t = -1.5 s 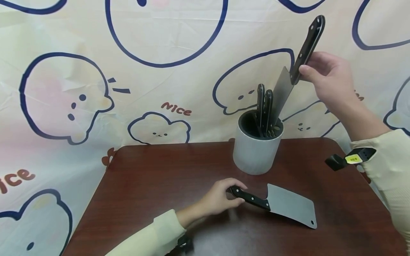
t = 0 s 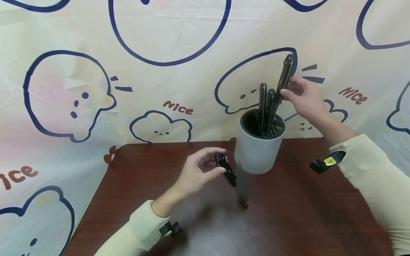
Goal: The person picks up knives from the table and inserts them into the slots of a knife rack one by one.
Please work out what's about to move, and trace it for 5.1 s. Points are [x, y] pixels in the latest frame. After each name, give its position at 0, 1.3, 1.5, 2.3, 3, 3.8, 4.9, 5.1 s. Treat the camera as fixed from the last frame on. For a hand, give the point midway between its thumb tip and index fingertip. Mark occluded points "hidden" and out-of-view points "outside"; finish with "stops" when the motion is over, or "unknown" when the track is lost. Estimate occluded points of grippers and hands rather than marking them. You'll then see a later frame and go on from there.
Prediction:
black-handled chef's knife: [279, 97] [270, 112] [270, 113] [267, 109] stops
black-handled cleaver: [236, 181] [203, 173] [200, 170] [208, 159] [228, 151] [239, 147] [255, 152] [258, 152]
left hand: [221, 160] [194, 140] [193, 138] [205, 127] [228, 118] [240, 114] [225, 116] [227, 120]
right hand: [277, 84] [267, 111] [268, 112] [266, 117] [243, 126] [237, 132] [252, 133] [257, 133]

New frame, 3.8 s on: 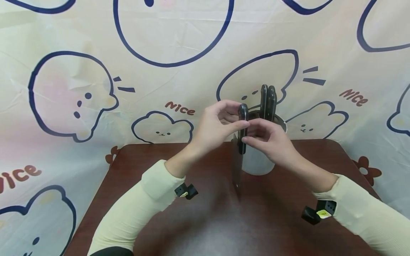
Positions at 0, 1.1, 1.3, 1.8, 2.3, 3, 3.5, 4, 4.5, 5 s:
black-handled cleaver: [241, 148] [257, 152] [260, 152] [272, 151] [288, 139] [314, 108] [319, 85] [305, 81] [294, 85] [285, 98]
left hand: [242, 114] [227, 117] [228, 121] [236, 123] [241, 124] stops
right hand: [239, 133] [254, 134] [258, 133] [272, 131] [292, 119] [326, 84] [334, 57] [315, 56] [298, 63] [286, 81]

